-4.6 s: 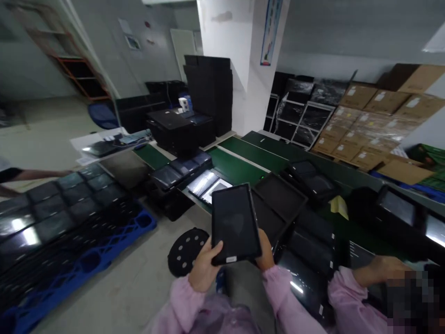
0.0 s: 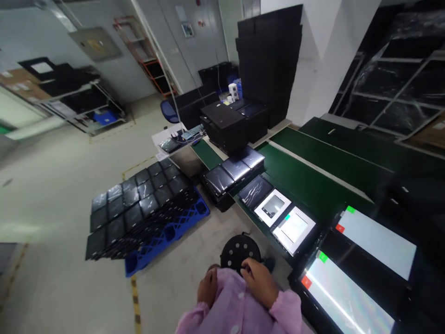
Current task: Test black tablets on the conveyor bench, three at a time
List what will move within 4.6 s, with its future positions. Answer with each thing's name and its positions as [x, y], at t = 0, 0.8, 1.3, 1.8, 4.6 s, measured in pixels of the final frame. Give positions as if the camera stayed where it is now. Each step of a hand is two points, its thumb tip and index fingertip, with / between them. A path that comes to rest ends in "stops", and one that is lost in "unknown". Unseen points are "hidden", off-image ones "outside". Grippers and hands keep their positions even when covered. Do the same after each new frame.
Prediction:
left hand: [216, 275]/[220, 277] [270, 195]/[278, 193] [267, 193]/[270, 191] [268, 191]/[273, 189] [243, 200]/[244, 197]
right hand: [242, 273]/[240, 270] [291, 236]/[294, 243] [299, 243]/[306, 250] [298, 244]/[309, 251] [301, 255]/[304, 249]

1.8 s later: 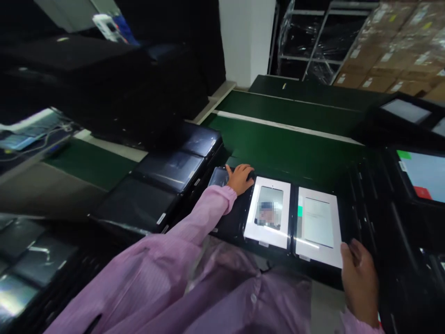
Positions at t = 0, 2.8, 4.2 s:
left hand: [250, 179]/[254, 172] [216, 221]/[215, 212] [263, 234]/[271, 220]
right hand: [343, 244]/[350, 239] [355, 259]/[342, 241] [355, 258]/[347, 243]

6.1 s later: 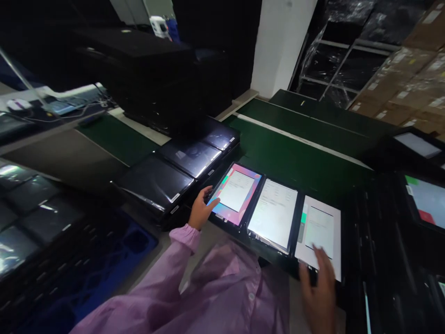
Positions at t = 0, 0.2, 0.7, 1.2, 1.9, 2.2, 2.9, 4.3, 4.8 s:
left hand: [219, 198]/[212, 187] [219, 198]/[212, 188] [220, 197]/[213, 189] [240, 220]/[241, 205] [276, 249]/[284, 231] [277, 244]/[287, 228] [271, 237]/[280, 223] [234, 216]/[237, 204] [245, 216]/[250, 204]
right hand: [303, 264]/[313, 247] [272, 264]/[272, 245] [274, 243]/[272, 230] [308, 252]/[312, 237] [326, 258]/[327, 247] [325, 259]/[329, 248] [321, 257]/[324, 245] unknown

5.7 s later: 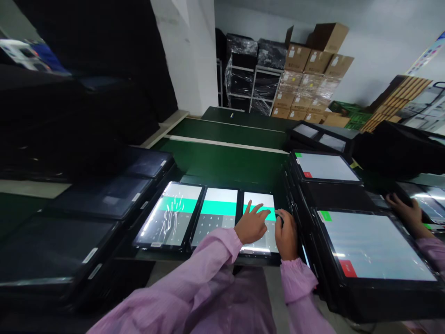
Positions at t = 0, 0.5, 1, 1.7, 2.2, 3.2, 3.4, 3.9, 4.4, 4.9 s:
left hand: [263, 224]/[273, 215] [239, 227]/[249, 214] [242, 237]/[252, 222] [213, 226]/[219, 213] [224, 219]/[230, 208] [197, 232]/[204, 217] [193, 234]/[200, 218] [194, 234]/[201, 216] [184, 228]/[190, 213] [136, 232]/[136, 224]
right hand: [278, 218]/[275, 211] [272, 224]/[269, 216] [272, 221]/[269, 213] [258, 219]/[258, 211] [233, 214]/[230, 207] [229, 215]/[225, 207] [233, 216]/[229, 208] [216, 225]/[213, 215] [228, 215]/[226, 207] [225, 215]/[223, 207]

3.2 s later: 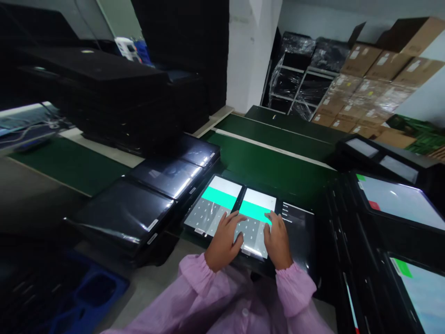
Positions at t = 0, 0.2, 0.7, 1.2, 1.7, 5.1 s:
left hand: [238, 232]/[247, 219] [233, 233]/[242, 219] [235, 233]/[244, 217] [227, 225]/[235, 212] [187, 215]/[185, 207] [237, 211]/[244, 201]
right hand: [268, 224]/[266, 214] [273, 226]/[270, 216] [256, 231]/[253, 219] [268, 224]/[266, 214] [265, 223]/[264, 213] unknown

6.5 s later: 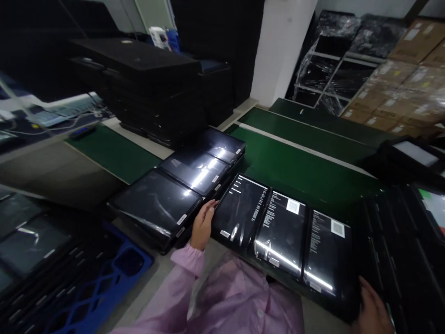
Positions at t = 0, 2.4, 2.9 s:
left hand: [213, 207]/[215, 200] [262, 242]/[272, 229] [244, 194]/[251, 187]

